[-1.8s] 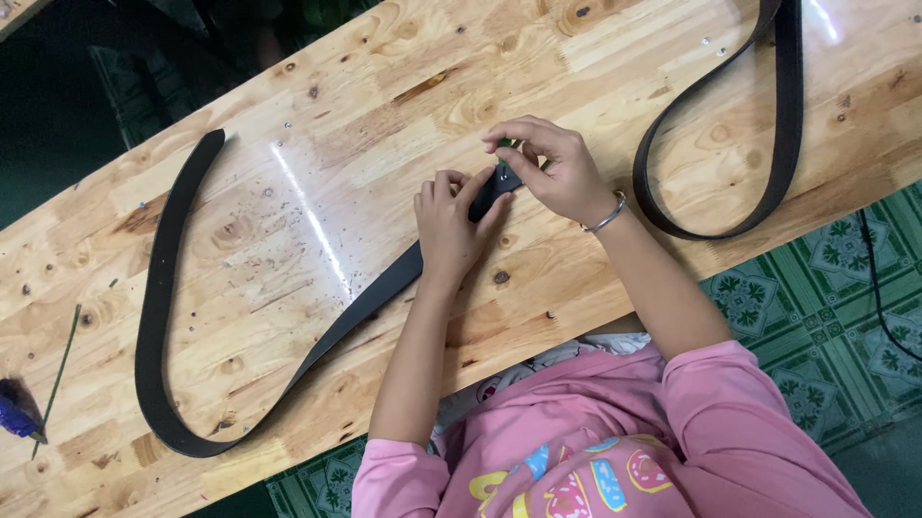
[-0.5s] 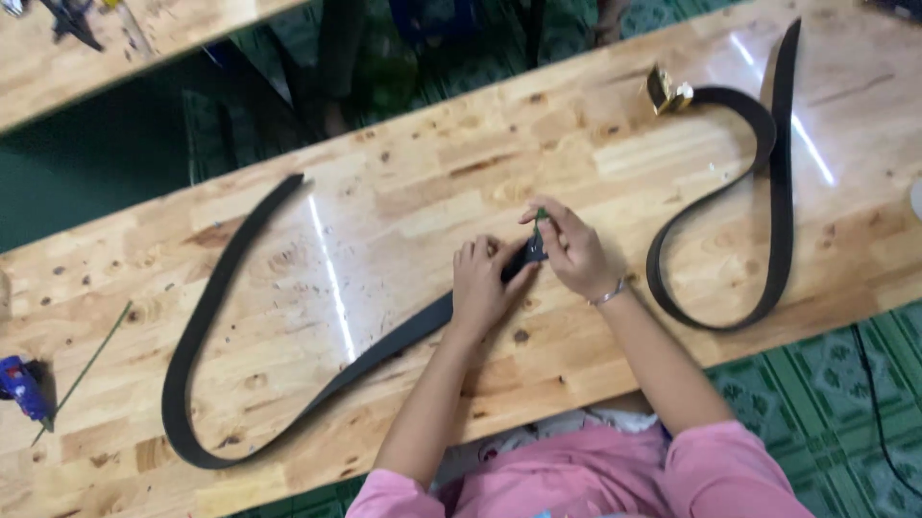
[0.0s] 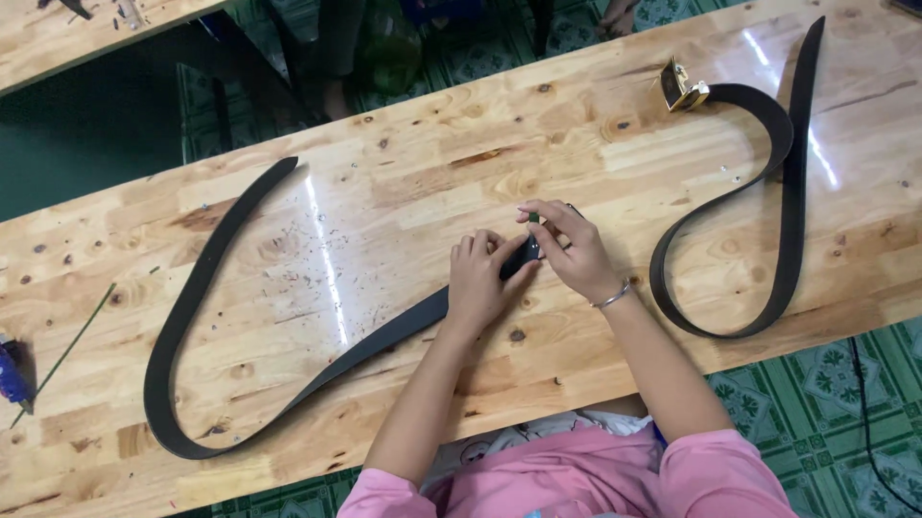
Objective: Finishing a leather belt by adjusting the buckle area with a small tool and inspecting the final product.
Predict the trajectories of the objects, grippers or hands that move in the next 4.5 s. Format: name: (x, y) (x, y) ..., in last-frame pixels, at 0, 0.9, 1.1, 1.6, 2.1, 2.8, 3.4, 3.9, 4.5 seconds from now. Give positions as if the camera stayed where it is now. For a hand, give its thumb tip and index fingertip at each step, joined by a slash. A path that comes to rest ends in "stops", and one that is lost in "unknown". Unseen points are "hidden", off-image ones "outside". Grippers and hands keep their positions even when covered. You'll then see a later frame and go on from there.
black leather belt with dark metal buckle: (360, 353) (370, 349) (372, 347) (371, 347) (370, 348) (363, 351) (374, 339) stops
small green screwdriver: (533, 224) (560, 223) (556, 223) (548, 223) (551, 224) (542, 225) (548, 217) (551, 222) (552, 226)
right hand: (530, 225)/(519, 205) (554, 212)/(564, 202) (548, 218)/(552, 205) (554, 217)/(546, 202) (546, 221)/(558, 210) (539, 223)/(532, 210) (545, 216)/(545, 202) (552, 219)/(544, 197) (547, 223)/(533, 203)

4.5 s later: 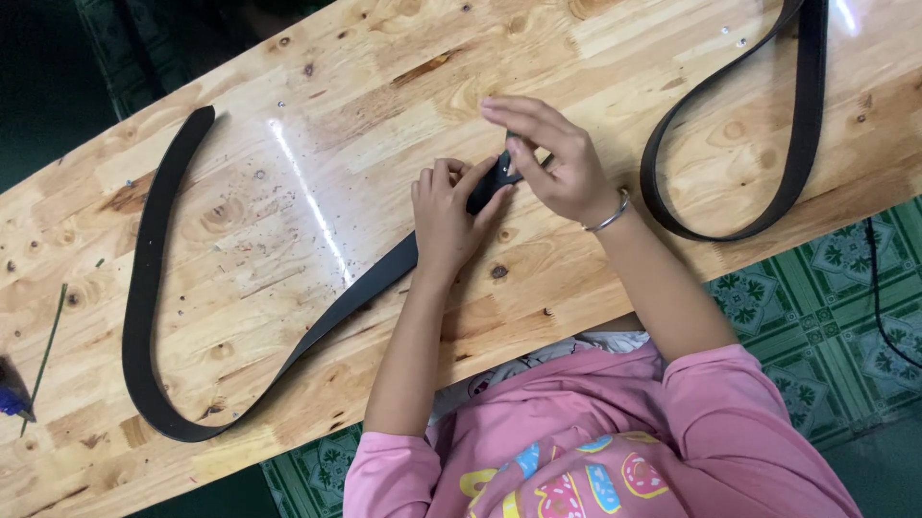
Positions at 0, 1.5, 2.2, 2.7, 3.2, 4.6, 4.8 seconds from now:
black leather belt with dark metal buckle: (340, 309) (344, 308) (341, 306) (339, 317) (309, 321) (290, 333) (292, 331)
small green screwdriver: (511, 144) (533, 144) (522, 140) (566, 109) (539, 115) (508, 166) (507, 169)
left hand: (511, 190)/(494, 162) (511, 189)/(494, 160) (512, 190)/(493, 162) (504, 182)/(481, 155) (451, 176)/(468, 174) (473, 179)/(475, 169) (484, 178)/(481, 167)
right hand: (505, 140)/(483, 118) (505, 140)/(509, 117) (496, 140)/(478, 109) (530, 121)/(551, 111) (526, 121)/(501, 134) (498, 178)/(503, 163) (496, 177)/(498, 164)

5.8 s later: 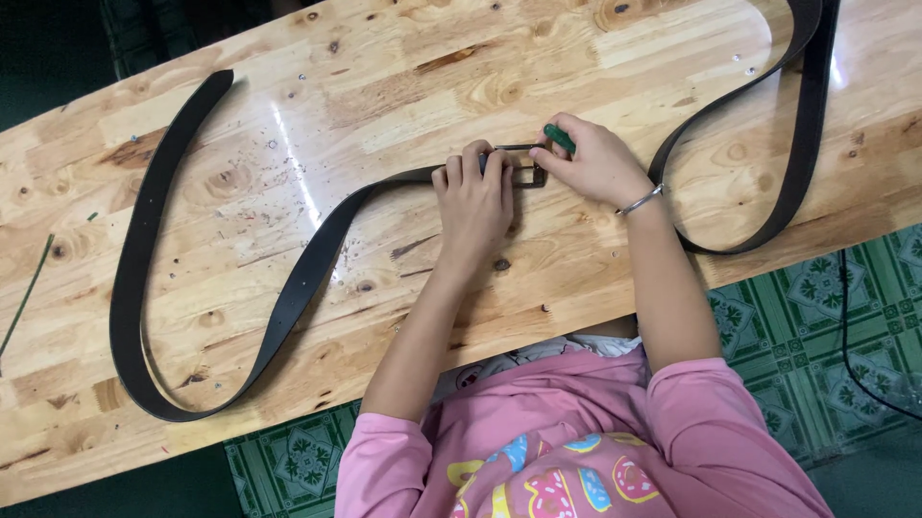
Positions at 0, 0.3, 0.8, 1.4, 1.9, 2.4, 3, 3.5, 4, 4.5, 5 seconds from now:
black leather belt with dark metal buckle: (292, 299) (293, 300) (292, 300) (295, 298) (296, 297) (297, 295) (298, 295) (295, 298) (294, 298) (351, 277) (349, 286)
small green screwdriver: (558, 138) (559, 140) (560, 137) (559, 139) (570, 125) (569, 118) (579, 107) (577, 111) stops
left hand: (507, 170)/(502, 166) (514, 169)/(507, 165) (512, 160)/(500, 162) (518, 172)/(513, 167) (523, 170)/(518, 167) (528, 188)/(521, 171) (517, 184)/(503, 137) (461, 159)/(421, 111) (458, 165)/(441, 125) (506, 202)/(504, 158) (494, 207)/(478, 156)
right hand: (538, 158)/(543, 144) (539, 156)/(542, 145) (540, 150)/(544, 147) (540, 146)/(541, 145) (551, 123)/(541, 119) (563, 101)/(561, 114) (564, 100)/(577, 118) (542, 161)/(515, 129) (537, 112)/(537, 105) (644, 62)/(648, 49) (617, 75)/(609, 53)

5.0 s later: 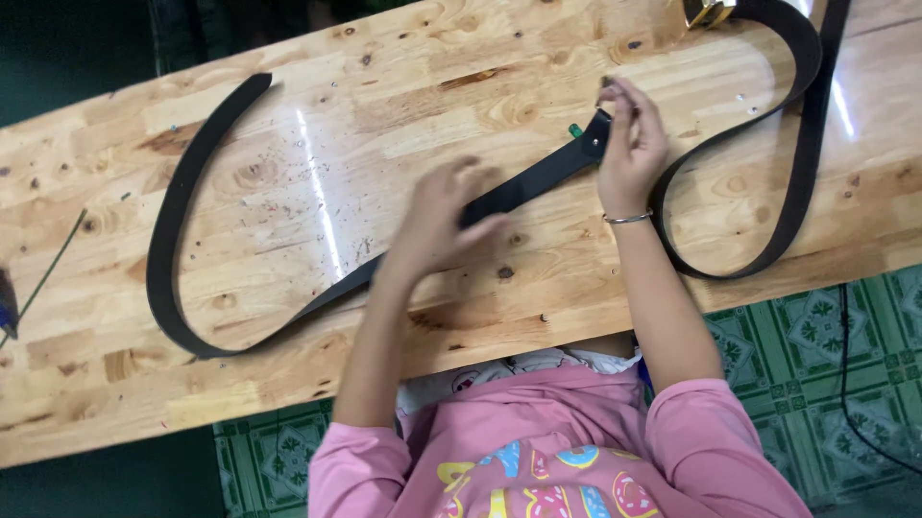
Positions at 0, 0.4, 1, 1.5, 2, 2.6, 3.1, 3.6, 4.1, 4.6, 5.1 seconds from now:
black leather belt with dark metal buckle: (360, 276) (377, 265) (401, 260) (426, 246) (439, 236) (447, 230) (460, 227) (472, 220) (445, 232) (423, 245) (424, 250)
left hand: (502, 215)/(492, 166) (193, 217)/(145, 209) (358, 189)/(383, 169) (361, 172)/(370, 155) (371, 171)/(372, 158) (384, 169)/(383, 150) (427, 179)/(443, 165) (452, 186)/(468, 167) (430, 183)/(412, 150) (361, 206)/(343, 191) (384, 178)/(379, 179)
right hand: (625, 101)/(619, 81) (633, 98)/(623, 73) (635, 91)/(623, 75) (626, 91)/(624, 67) (586, 109)/(602, 63) (578, 118)/(593, 70) (582, 126)/(604, 70) (584, 127)/(569, 83) (588, 119)/(627, 99) (580, 127)/(602, 141) (573, 124)/(590, 134)

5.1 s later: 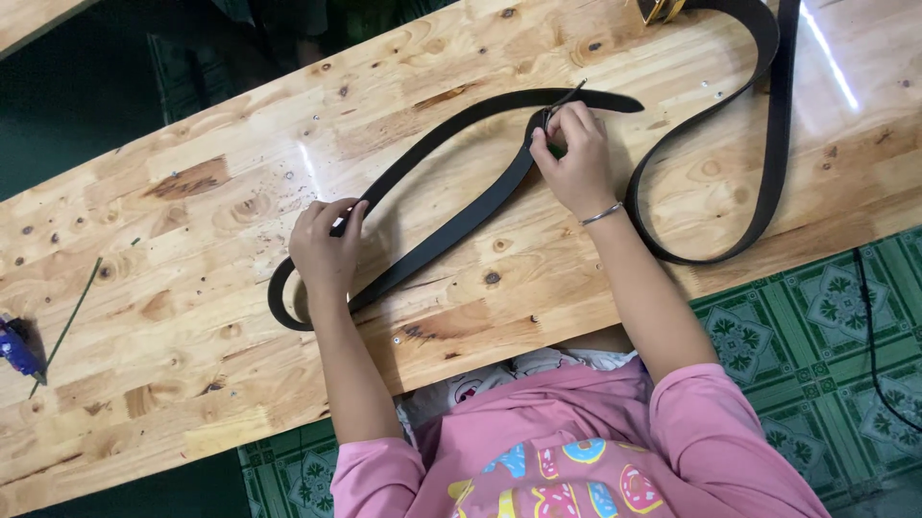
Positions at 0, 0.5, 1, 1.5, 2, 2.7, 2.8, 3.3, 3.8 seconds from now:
black leather belt with dark metal buckle: (408, 266) (407, 263) (422, 251) (376, 185) (362, 207) (383, 199) (381, 188) (357, 140) (383, 165)
left hand: (364, 202)/(358, 203) (362, 189)/(362, 186) (391, 166)/(338, 81) (419, 241)/(332, 153) (377, 261)/(307, 187) (327, 258)/(287, 209) (312, 249)/(281, 193) (299, 217)/(255, 123) (315, 209)/(288, 157)
right hand: (537, 132)/(554, 139) (531, 126)/(547, 133) (459, 83)/(493, 81) (425, 215)/(459, 192) (402, 232)/(424, 209) (406, 249)/(390, 127) (414, 253)/(393, 158) (404, 211)/(408, 173) (405, 228)/(399, 174)

